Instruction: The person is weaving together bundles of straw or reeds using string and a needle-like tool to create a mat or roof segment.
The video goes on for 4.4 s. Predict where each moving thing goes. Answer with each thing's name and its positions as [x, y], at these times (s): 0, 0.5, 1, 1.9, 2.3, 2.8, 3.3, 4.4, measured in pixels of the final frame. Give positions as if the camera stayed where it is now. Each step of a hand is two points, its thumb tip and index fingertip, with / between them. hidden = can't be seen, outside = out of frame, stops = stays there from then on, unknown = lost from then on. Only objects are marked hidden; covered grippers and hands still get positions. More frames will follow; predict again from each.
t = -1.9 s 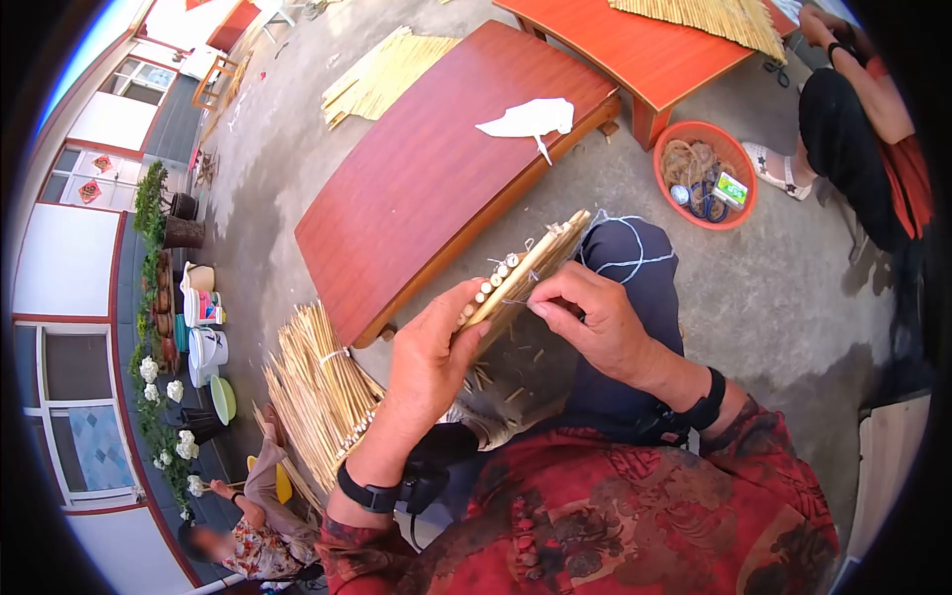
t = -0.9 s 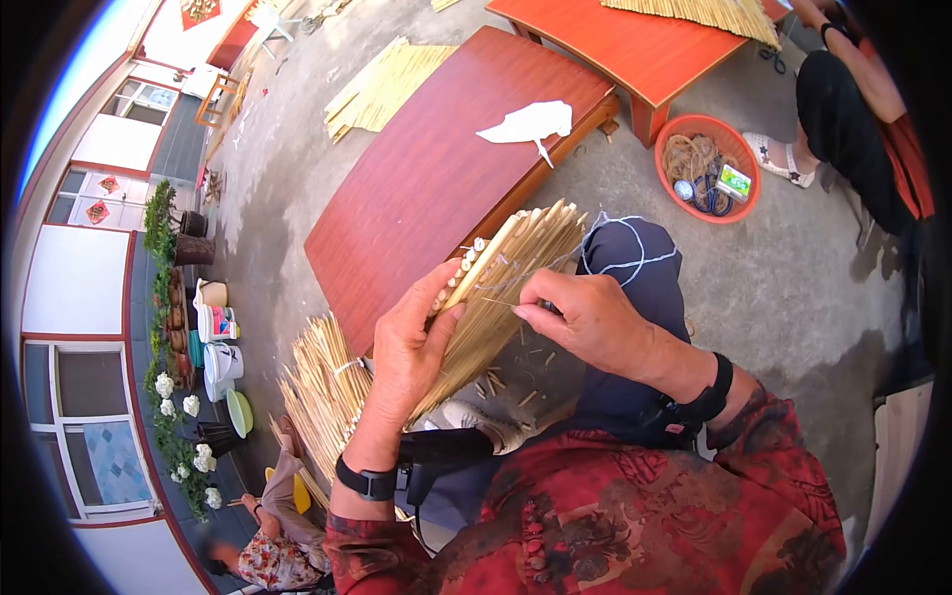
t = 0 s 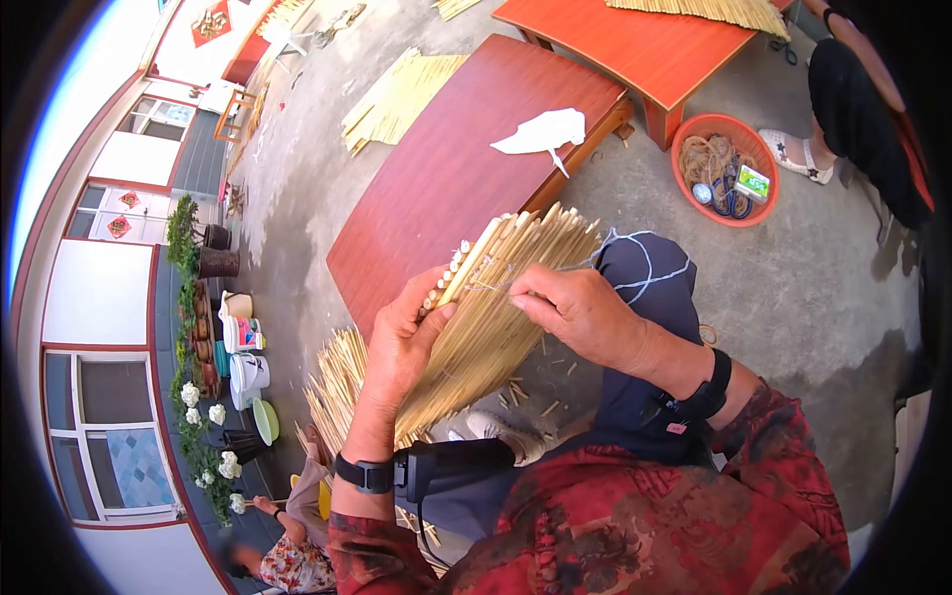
woven reed mat: [473, 335] [472, 335] [471, 336] [470, 339] [484, 344] [498, 341] [506, 338] [480, 383]
long metal needle: [492, 289] [479, 294] [478, 294] [483, 295] [499, 313] [528, 336] [528, 340] hidden
pale blue string: [646, 275] [644, 275] [645, 276] [645, 278] [633, 261] [621, 279] [609, 284] [624, 296]
left hand: [451, 309]/[447, 269] [449, 309]/[442, 276] [453, 309]/[444, 273] [453, 311]/[445, 275] [480, 336]/[477, 294] [502, 359]/[500, 314] [509, 361]/[503, 317] [527, 441]/[520, 406]
right hand: [518, 301]/[522, 294] [512, 309]/[498, 292] [514, 308]/[498, 291] [519, 309]/[499, 293] [547, 321]/[547, 315] [565, 349]/[555, 336] [556, 347]/[549, 335] [609, 406]/[593, 393]

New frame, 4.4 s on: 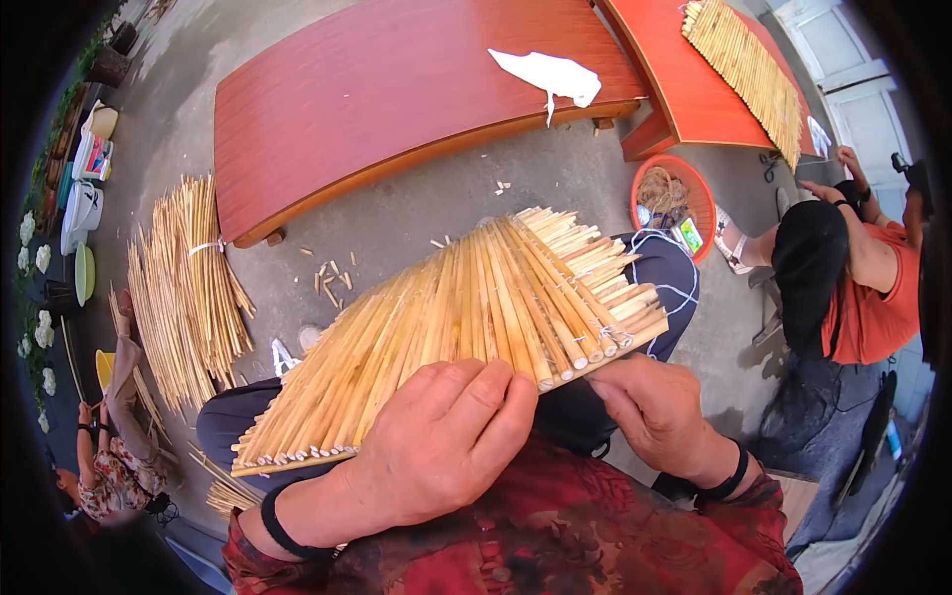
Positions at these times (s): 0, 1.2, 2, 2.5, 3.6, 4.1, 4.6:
woven reed mat: [446, 320] [441, 305] [430, 305] [434, 297] [366, 335] [339, 459] [136, 585]
long metal needle: hidden hidden [582, 347] hidden hidden [282, 395] hidden
pale blue string: [672, 289] [669, 279] [669, 275] [666, 267] [596, 300] [493, 284] [339, 330]
left hand: [502, 423]/[521, 377] [509, 416]/[556, 358] [489, 395]/[534, 343] [500, 398]/[538, 327] [507, 382]/[542, 315] [318, 447]/[282, 448] unknown
right hand: [596, 395]/[595, 378] [608, 378]/[609, 364] [597, 369]/[600, 351] [587, 363]/[594, 343] [585, 344]/[573, 272] [545, 414]/[525, 306] unknown

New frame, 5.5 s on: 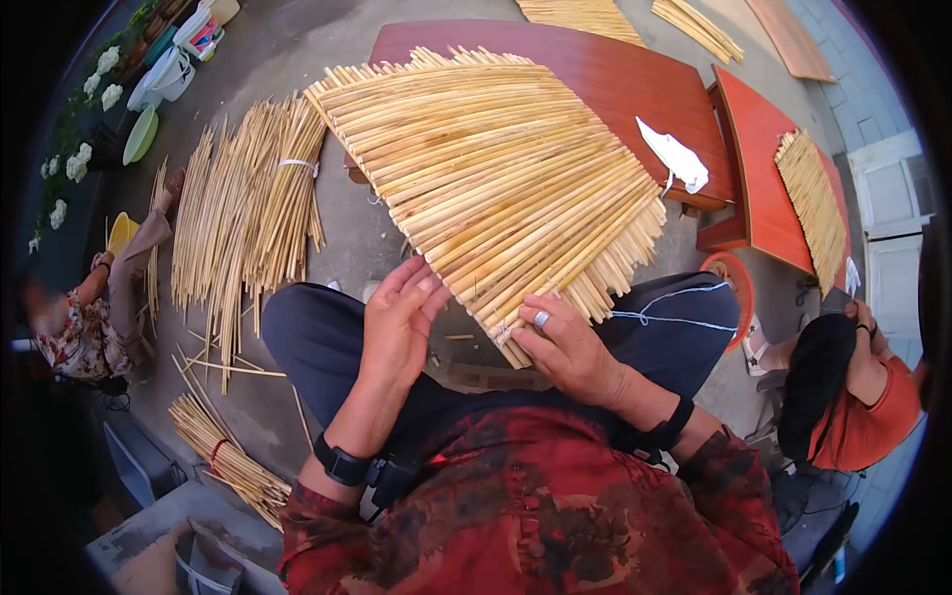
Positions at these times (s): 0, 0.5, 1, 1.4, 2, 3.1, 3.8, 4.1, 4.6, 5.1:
woven reed mat: [498, 186] [469, 201] [455, 201] [458, 193] [476, 177] [463, 179] [472, 186] [476, 182] [505, 169] [519, 173]
long metal needle: [476, 283] hidden hidden hidden hidden [561, 92] [518, 213] [505, 248] [680, 86] [585, 102]
pale blue string: [662, 312] [662, 312] [662, 312] [647, 297] [633, 295] [511, 214] [530, 265] [509, 290] [516, 239] [488, 186]
left hand: [426, 278]/[424, 255] [427, 307]/[425, 273] [438, 324]/[429, 284] [456, 328]/[423, 282] [449, 323]/[431, 290] [441, 299]/[422, 269] [434, 291]/[421, 257] [436, 299]/[424, 258] [435, 264]/[423, 228] [430, 268]/[422, 232]
right hand: [536, 354]/[519, 333] [515, 386]/[495, 354] [501, 345]/[496, 329] [457, 324]/[464, 316] [423, 230]/[429, 228] [566, 84]/[548, 97] [550, 192]/[546, 181] [503, 237]/[506, 234] [686, 67]/[677, 68] [600, 299]/[601, 284]

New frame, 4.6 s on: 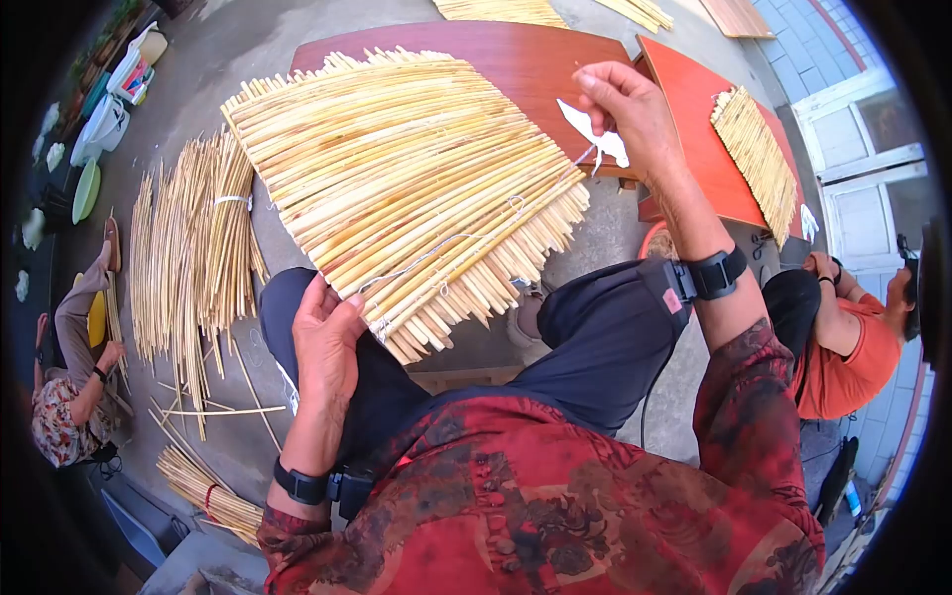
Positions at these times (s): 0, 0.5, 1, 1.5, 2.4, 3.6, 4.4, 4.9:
woven reed mat: [409, 190] [424, 191] [408, 201] [384, 226] [348, 235] [368, 224] [391, 189] [409, 189]
long metal needle: [579, 68] [482, 105] [464, 116] [431, 143] [386, 138] hidden hidden hidden
pale blue string: [446, 248] [424, 202] [499, 349] [427, 231] [425, 266] [599, 148] [451, 197] [455, 195]
left hand: [356, 299]/[342, 264] [352, 303]/[342, 268] [370, 303]/[361, 271] [408, 346]/[390, 312] [371, 367]/[380, 342] [383, 370]/[396, 358] [380, 367]/[395, 347] [389, 370]/[403, 356]
right hand: [581, 47]/[574, 50] [533, 298]/[531, 282] [537, 387]/[533, 380] [449, 303]/[423, 286] [432, 350]/[433, 335] unknown

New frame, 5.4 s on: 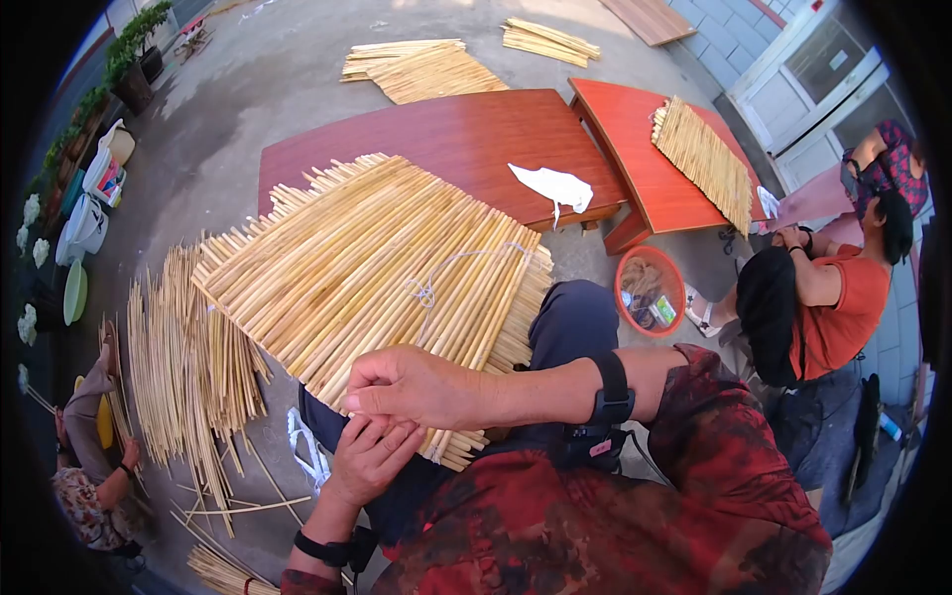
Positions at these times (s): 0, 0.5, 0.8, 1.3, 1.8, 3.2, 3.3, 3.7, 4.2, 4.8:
woven reed mat: [384, 280] [366, 302] [355, 295] [366, 314] [387, 298] [391, 352] stops
long metal needle: hidden hidden hidden hidden hidden [507, 403] [512, 394] [640, 246] [716, 207] [793, 165]
pale blue string: [427, 290] [398, 304] [384, 307] [416, 319] [438, 312] [507, 410] [492, 403] [439, 305] [457, 241] [596, 249]
left hand: [405, 451]/[417, 434] [402, 450]/[413, 432] [401, 446]/[413, 427] [371, 452]/[375, 430] [405, 442]/[404, 436] [531, 416]/[533, 381] [492, 409]/[490, 396] [230, 410]/[246, 391] [176, 401]/[187, 369] [505, 404]/[527, 351]
right hand: [341, 405]/[359, 415] [341, 411]/[358, 412] [334, 396]/[350, 404] [457, 429]/[460, 419] [496, 404]/[490, 395] [542, 391]/[536, 381] [560, 375]/[552, 355] [650, 253]/[642, 255] [701, 222]/[694, 219] [793, 168]/[784, 151]

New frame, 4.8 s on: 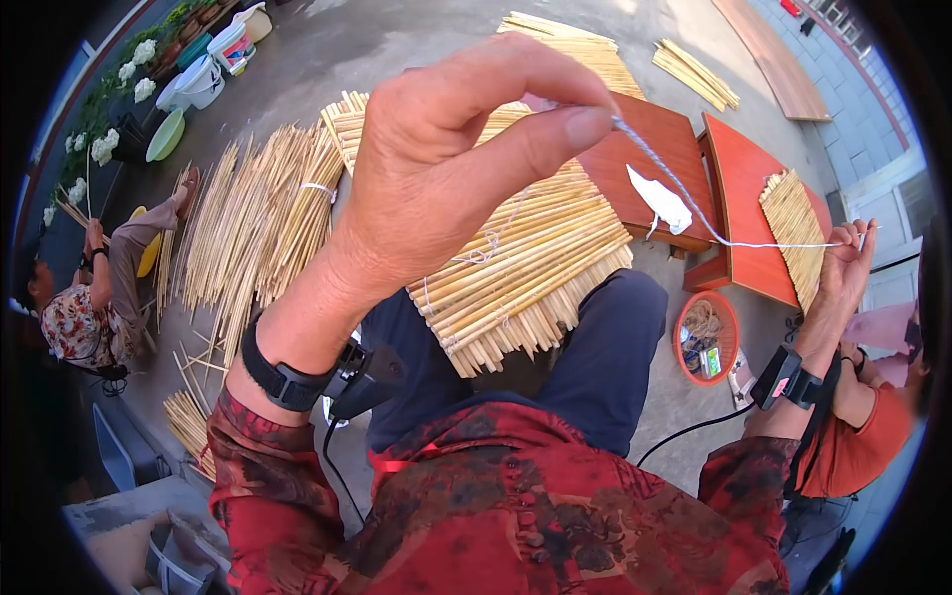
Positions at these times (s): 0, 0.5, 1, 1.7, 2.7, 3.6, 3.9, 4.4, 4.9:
woven reed mat: [506, 238] [506, 238] [506, 238] [418, 170] [409, 171] [409, 178] [417, 182] [448, 194] [457, 195]
long metal needle: [869, 228] [614, 218] [440, 302] hidden hidden [473, 310] [469, 320] [476, 332] [477, 336]
pale blue string: [692, 201] [512, 252] [486, 243] [515, 246] [495, 239] stops
left hand: [630, 119]/[650, 96] [432, 198]/[452, 172] [402, 313]/[416, 275] [439, 318]/[455, 299] [424, 325]/[424, 302] [429, 339]/[440, 336] stops
right hand: [868, 229]/[863, 213] [608, 234]/[601, 223] [472, 310]/[462, 300] [529, 344]/[523, 333] [503, 332]/[497, 319] [485, 318]/[485, 307] [495, 325]/[493, 317] [499, 339]/[491, 326] [514, 350]/[512, 339]

